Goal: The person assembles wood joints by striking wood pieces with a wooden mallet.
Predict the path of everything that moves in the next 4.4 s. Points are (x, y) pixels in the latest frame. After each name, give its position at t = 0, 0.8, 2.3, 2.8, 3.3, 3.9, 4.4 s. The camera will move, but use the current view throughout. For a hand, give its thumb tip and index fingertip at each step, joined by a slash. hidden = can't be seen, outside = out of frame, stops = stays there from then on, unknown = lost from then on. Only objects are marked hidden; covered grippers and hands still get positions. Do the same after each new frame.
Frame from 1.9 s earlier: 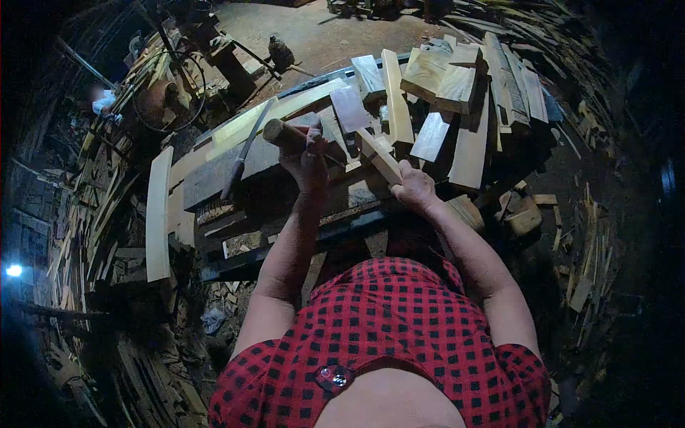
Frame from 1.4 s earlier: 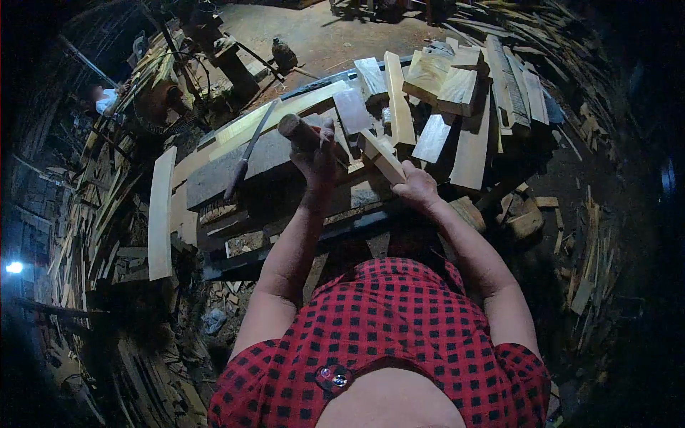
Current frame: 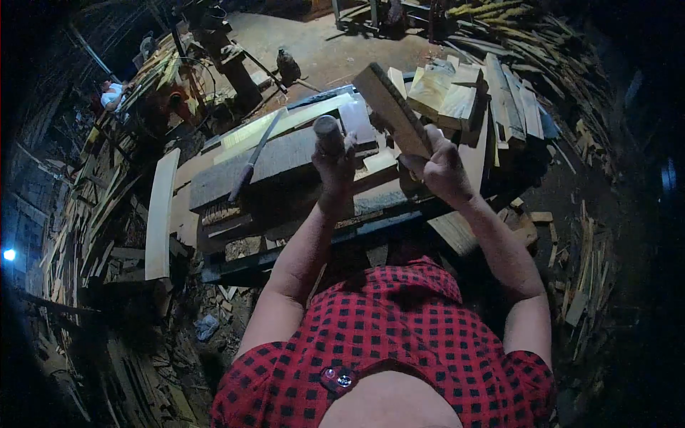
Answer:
chisel with round wooden handle: (333, 148) (306, 151) (322, 150) (316, 146) (326, 138) (326, 157) (315, 160)
rectangular wooden block mallet: (396, 114) (390, 178) (374, 115) (383, 154) stops
left hand: (351, 139)/(344, 137) (320, 141)/(313, 143) (337, 142)/(321, 130) (332, 141)/(322, 140) (344, 135)/(334, 130) (345, 148)/(338, 148) (331, 148)/(329, 159)
right hand: (405, 163)/(410, 145) (402, 207)/(411, 191) (386, 158)/(386, 139) (387, 170)/(390, 170) stops

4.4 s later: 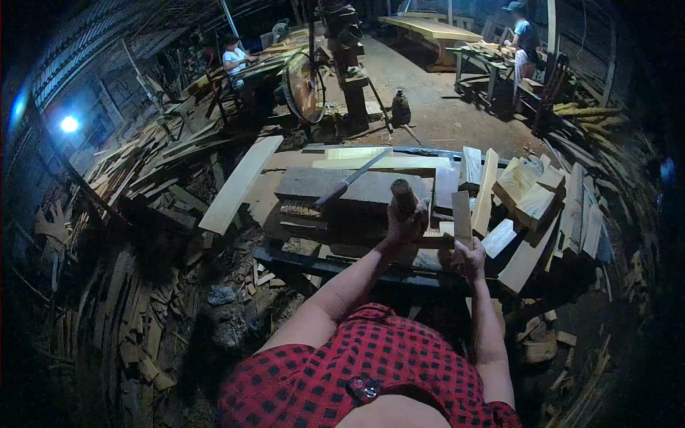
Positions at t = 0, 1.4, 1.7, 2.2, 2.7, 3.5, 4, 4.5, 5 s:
chisel with round wooden handle: (407, 204) (397, 184) (401, 181) (408, 190) (428, 194) (405, 203) (413, 224) (404, 240) (405, 244)
rectangular wooden block mallet: (462, 223) (466, 226) (465, 228) (459, 226) (459, 179) (460, 224) stops
left hand: (423, 200)/(418, 209) (411, 179)/(409, 176) (415, 177)/(412, 176) (422, 190)/(418, 179) (446, 194)/(444, 180) (426, 203)/(422, 202) (425, 235)/(427, 221) (408, 250)/(413, 233) (407, 255)/(413, 239)
right hand: (459, 241)/(462, 241) (464, 246)/(467, 245) (464, 248)/(466, 246) (460, 247)/(463, 243) (477, 208)/(486, 189) (461, 246)/(465, 242) (460, 249)/(461, 248) stops

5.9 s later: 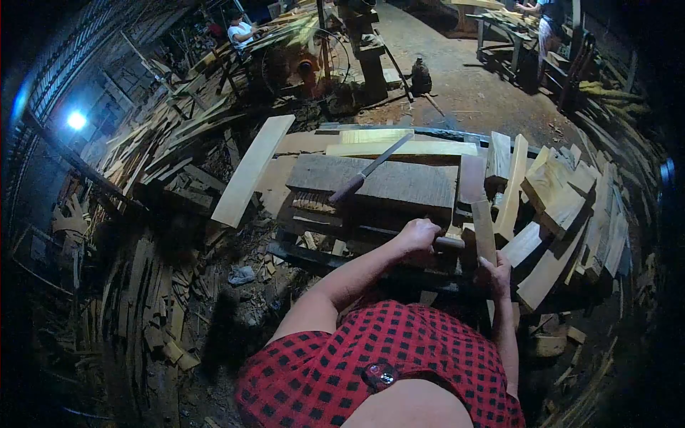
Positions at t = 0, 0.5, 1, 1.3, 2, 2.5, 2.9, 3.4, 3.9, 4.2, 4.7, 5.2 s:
chisel with round wooden handle: (424, 239) (433, 232) (442, 188) (446, 193) (463, 196) (468, 208) (469, 212) (471, 211) (471, 212) (472, 217) (419, 200) (437, 202)
rectangular wooden block mallet: (485, 235) (485, 236) (488, 234) (487, 234) (565, 192) (572, 185) (594, 197) (516, 210) (559, 201) (519, 215) (481, 250) (481, 250)
left hand: (428, 249)/(431, 235) (433, 244)/(440, 227) (459, 206)/(451, 192) (468, 207)/(459, 198) (478, 210)/(471, 204) (478, 220)/(480, 205) (479, 225)/(480, 209) (482, 223)/(484, 208) (483, 225)/(482, 212) (477, 234)/(480, 215) (443, 199)/(435, 199) (461, 208)/(452, 205)
right hand: (482, 257)/(484, 254) (483, 259)/(484, 253) (484, 259)/(484, 256) (483, 259)/(483, 254) (547, 233)/(553, 224) (545, 236)/(554, 220) (539, 249)/(557, 227) (521, 258)/(527, 239) (550, 252)/(559, 241) (517, 259)/(524, 239) (475, 278)/(487, 272) (474, 278)/(487, 271)

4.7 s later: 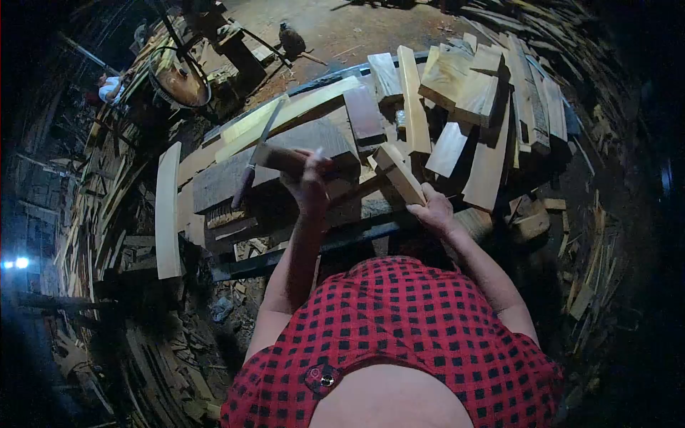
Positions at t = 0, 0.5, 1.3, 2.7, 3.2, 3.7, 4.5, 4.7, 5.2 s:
chisel with round wooden handle: (298, 165) (316, 157) (347, 154) (297, 170) (310, 161) (335, 155) (366, 146) (367, 147) (327, 150)
rectangular wooden block mallet: (402, 177) (403, 177) (457, 61) (398, 169) (401, 167) (398, 169) (412, 98) (441, 57) (417, 127)
left hand: (323, 151)/(315, 155) (345, 150)/(335, 151) (369, 162)/(361, 156) (321, 155)/(315, 161) (340, 148)/(330, 153) (369, 164)/(362, 152) (380, 150)/(372, 138) (382, 154)/(373, 141) (346, 146)/(341, 152)
right hand: (410, 207)/(421, 195) (409, 207)/(421, 194) (433, 136)/(447, 99) (403, 197)/(410, 187) (407, 192)/(410, 187) (407, 195)/(411, 186) (436, 157)/(445, 125) (473, 134)/(483, 106) (437, 179)/(433, 154)

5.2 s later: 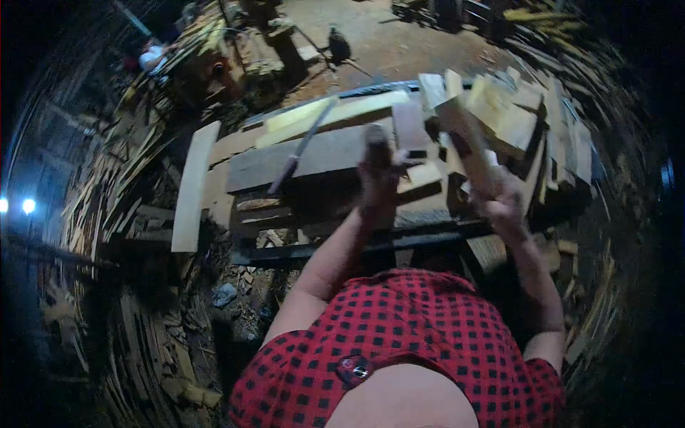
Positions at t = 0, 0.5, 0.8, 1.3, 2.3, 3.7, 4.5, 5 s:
chisel with round wooden handle: (377, 155) (342, 160) (377, 161) (378, 156) (400, 160) (345, 180) (369, 160) (394, 169)
rectangular wooden block mallet: (469, 148) (435, 191) (435, 191) (433, 178) (424, 131) (437, 194) (435, 195) (421, 144)
left hand: (395, 155)/(390, 160) (365, 149)/(356, 151) (403, 155)/(395, 159) (404, 154)/(396, 159) (425, 162)/(418, 164) (376, 168)/(366, 168) (399, 159)/(388, 157) (420, 173)/(412, 166)
right hand: (479, 198)/(478, 175) (440, 221)/(452, 210) (441, 221)/(453, 210) unknown

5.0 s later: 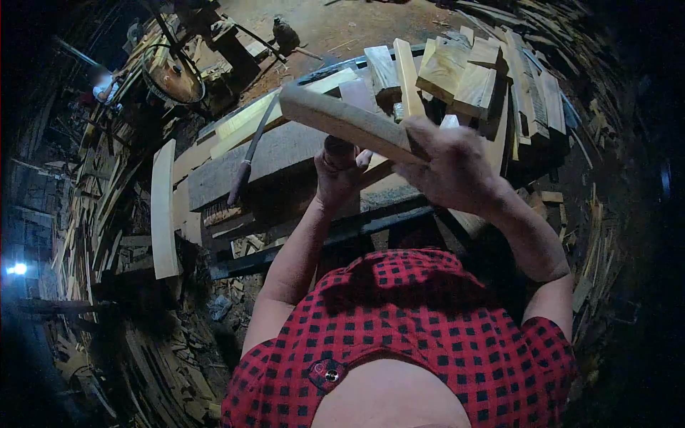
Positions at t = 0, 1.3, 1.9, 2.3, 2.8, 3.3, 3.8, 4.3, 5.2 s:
chisel with round wooden handle: (339, 156) (328, 188) (342, 185) (343, 181) (342, 185) (327, 176) (294, 147) (318, 140) (345, 132)
rectangular wooden block mallet: (355, 126) (403, 156) (402, 157) (403, 157) (403, 158) (405, 157) (404, 157) (405, 157) (361, 100)
left hand: (369, 155)/(359, 149) (337, 198)/(336, 176) (349, 193)/(344, 181) (349, 190)/(347, 173) (350, 195)/(346, 177) (334, 191)/(335, 174) (320, 137)/(306, 128) (344, 129)/(330, 126) (369, 136)/(359, 122)
right hand: (400, 164)/(403, 134) (407, 183)/(415, 181) (409, 182)/(413, 178) (410, 182)/(413, 177) (410, 183)/(414, 176) (412, 183)/(415, 178) (411, 181)/(413, 176) (412, 183)/(414, 178) (414, 136)/(421, 109)

